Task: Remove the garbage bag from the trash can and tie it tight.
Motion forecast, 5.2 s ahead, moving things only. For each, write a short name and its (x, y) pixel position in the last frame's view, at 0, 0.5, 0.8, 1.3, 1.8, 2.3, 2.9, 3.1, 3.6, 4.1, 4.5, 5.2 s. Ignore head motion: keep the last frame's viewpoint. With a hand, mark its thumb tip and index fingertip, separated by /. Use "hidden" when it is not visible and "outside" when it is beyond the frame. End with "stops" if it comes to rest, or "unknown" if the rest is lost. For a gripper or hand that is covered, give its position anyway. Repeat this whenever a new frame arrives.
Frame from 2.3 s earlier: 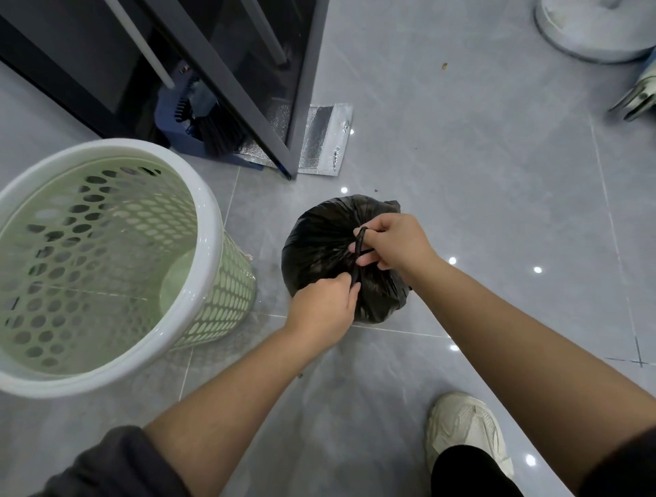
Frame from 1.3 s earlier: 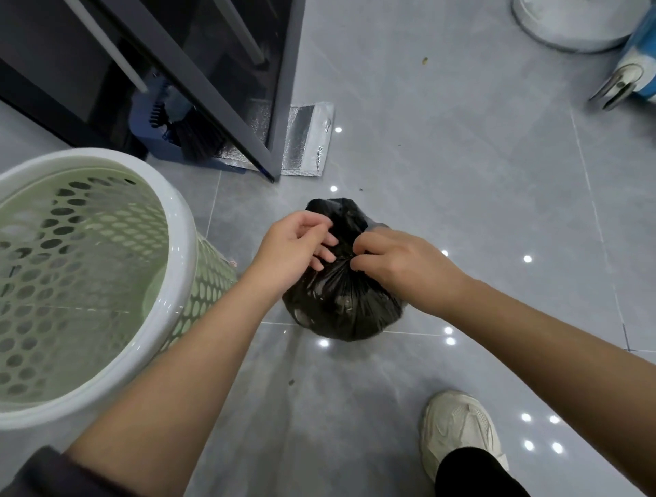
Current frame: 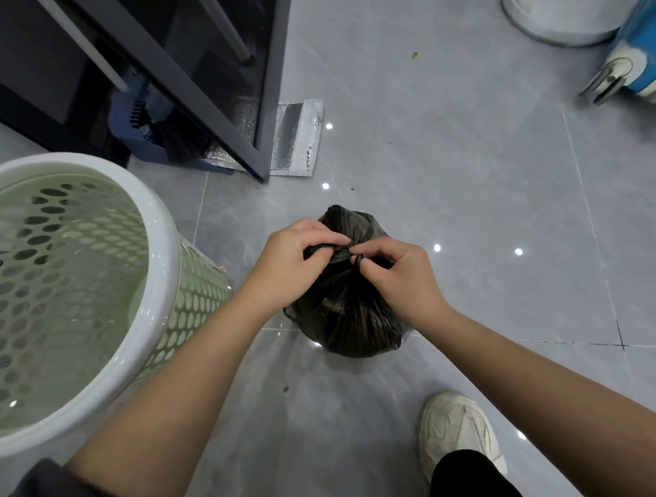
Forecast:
round black garbage bag: (346, 287) (342, 289) (346, 291) (345, 294) (355, 296) (345, 290) (347, 278) (357, 293) (337, 264) (326, 280) (319, 282) (318, 279)
left hand: (332, 246)/(348, 237) (333, 246)/(327, 257) (305, 239)/(330, 231) (333, 243)/(325, 266) (345, 253)/(333, 261) (328, 245)/(335, 263) (322, 242)/(328, 249) (316, 236)/(310, 240) (347, 246)/(343, 257) (335, 250)/(339, 252) (333, 254)/(334, 257) (339, 253)/(339, 252)
right hand: (359, 260)/(349, 249) (352, 269)/(346, 249) (357, 262)/(345, 251) (356, 268)/(347, 254) (362, 261)/(353, 258) (351, 256)/(339, 248) (356, 254)/(348, 251) (366, 243)/(357, 240) (362, 242)/(352, 232) (345, 258)/(342, 256) (349, 258)/(340, 263) (348, 255)/(343, 257)

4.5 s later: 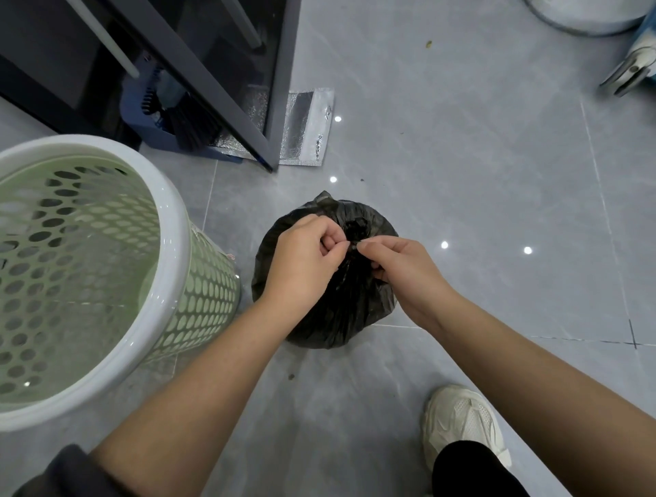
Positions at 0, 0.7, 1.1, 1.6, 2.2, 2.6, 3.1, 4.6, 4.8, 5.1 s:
round black garbage bag: (328, 271) (326, 267) (323, 263) (336, 262) (344, 267) (354, 249) hidden hidden hidden hidden
left hand: (342, 242)/(343, 246) (348, 242)/(349, 240) (349, 245)/(350, 246) (338, 222)/(340, 222) (332, 262)/(328, 246) (322, 235)/(325, 237) unknown
right hand: (358, 246)/(350, 251) (357, 244)/(352, 246) (360, 245)/(360, 254) (374, 237)/(372, 241) (378, 247)/(373, 243) (394, 245)/(392, 241) unknown

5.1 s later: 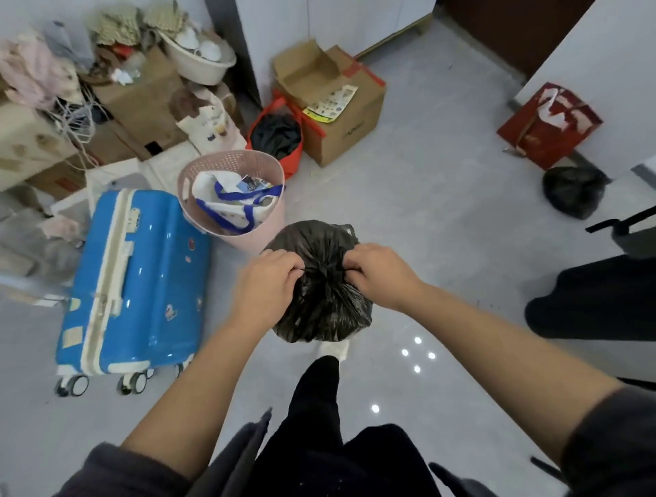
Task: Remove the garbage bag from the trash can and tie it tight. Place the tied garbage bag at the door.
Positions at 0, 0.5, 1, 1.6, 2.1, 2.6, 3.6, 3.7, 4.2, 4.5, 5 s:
round black garbage bag: (320, 282) (450, 168) (520, 81) (607, 56) (571, 122) (539, 152) (527, 165) stops
left hand: (294, 273)/(296, 275) (434, 142)/(433, 145) (509, 63)/(507, 69) (601, 41)/(597, 46) (566, 113)/(565, 116) (539, 144)/(537, 146) (524, 156)/(538, 142) (534, 141)/(549, 127) (585, 75)/(592, 45) (611, 71)/(612, 36) (612, 140)/(601, 109)
right hand: (351, 272)/(348, 276) (476, 154)/(474, 158) (547, 74)/(542, 80) (628, 56)/(624, 58) (586, 126)/(581, 130) (553, 157)/(550, 159) (538, 163)/(553, 146) (550, 152)/(567, 135) (590, 94)/(603, 69) (610, 84)/(627, 51) (625, 141)/(634, 117)

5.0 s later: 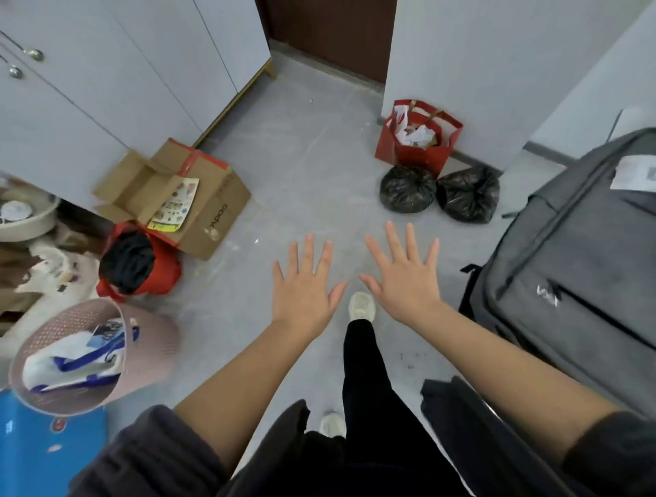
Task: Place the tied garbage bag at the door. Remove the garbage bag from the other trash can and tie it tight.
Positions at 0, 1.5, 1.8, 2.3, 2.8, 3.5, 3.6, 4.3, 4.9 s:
left hand: (343, 280)/(325, 240) outside outside outside unknown
right hand: (362, 272)/(371, 232) outside outside outside unknown

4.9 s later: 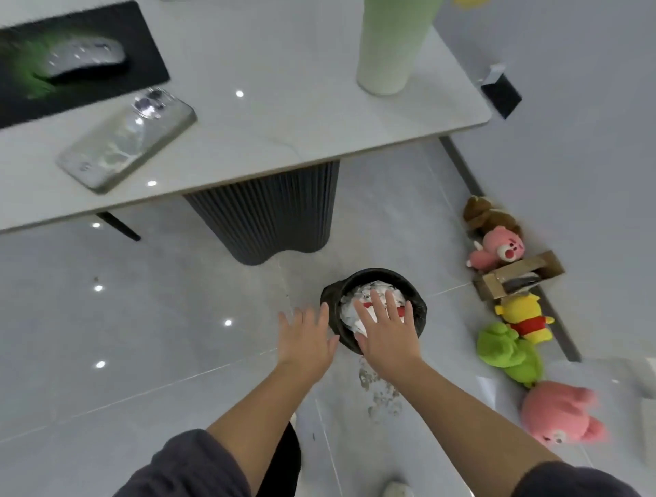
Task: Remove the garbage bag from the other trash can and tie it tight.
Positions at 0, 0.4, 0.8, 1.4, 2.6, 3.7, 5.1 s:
black garbage bag with white paper waste: (375, 309) (375, 309) (378, 311) (376, 315) (365, 323) (368, 326) (372, 324)
left hand: (333, 332)/(321, 299) (334, 308)/(326, 293) (325, 293)/(319, 297) (325, 292)/(332, 290) (330, 340)/(319, 341) (324, 318)/(323, 319) (364, 301)/(369, 299)
right hand: (355, 333)/(358, 300) (361, 321)/(364, 297) (353, 314)/(353, 292) (339, 285)/(333, 284) (419, 290)/(417, 290) (385, 330)/(409, 329) (358, 311)/(361, 295)

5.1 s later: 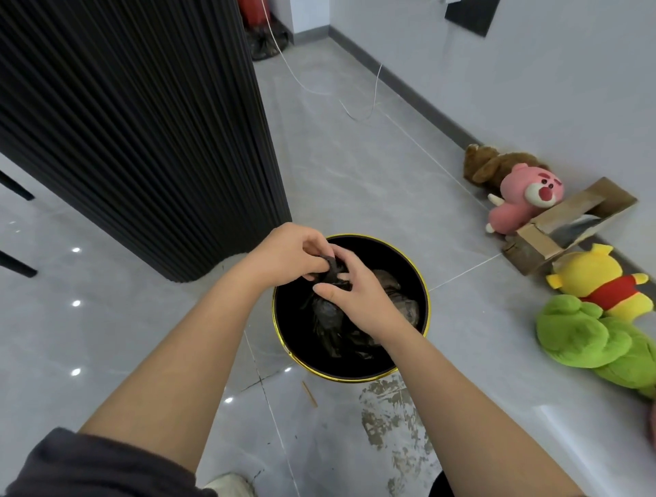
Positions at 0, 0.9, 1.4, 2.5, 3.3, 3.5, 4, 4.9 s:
black garbage bag with white paper waste: (354, 313) (381, 310) (382, 277) (172, 342) (191, 366) (191, 399) (204, 406) (199, 386)
left hand: (326, 267)/(333, 261) (303, 309)/(298, 310) (305, 304)/(308, 312) (113, 313)/(130, 312) (161, 335)/(168, 342) (159, 344)/(177, 343) (190, 330)/(195, 328) (181, 345)/(182, 324)
right hand: (317, 287)/(319, 259) (362, 237)/(360, 270) (397, 152)/(380, 190) (155, 240)/(144, 261) (199, 308)/(196, 319) (210, 327)/(216, 333) (232, 310)/(231, 329) (264, 287)/(261, 300)

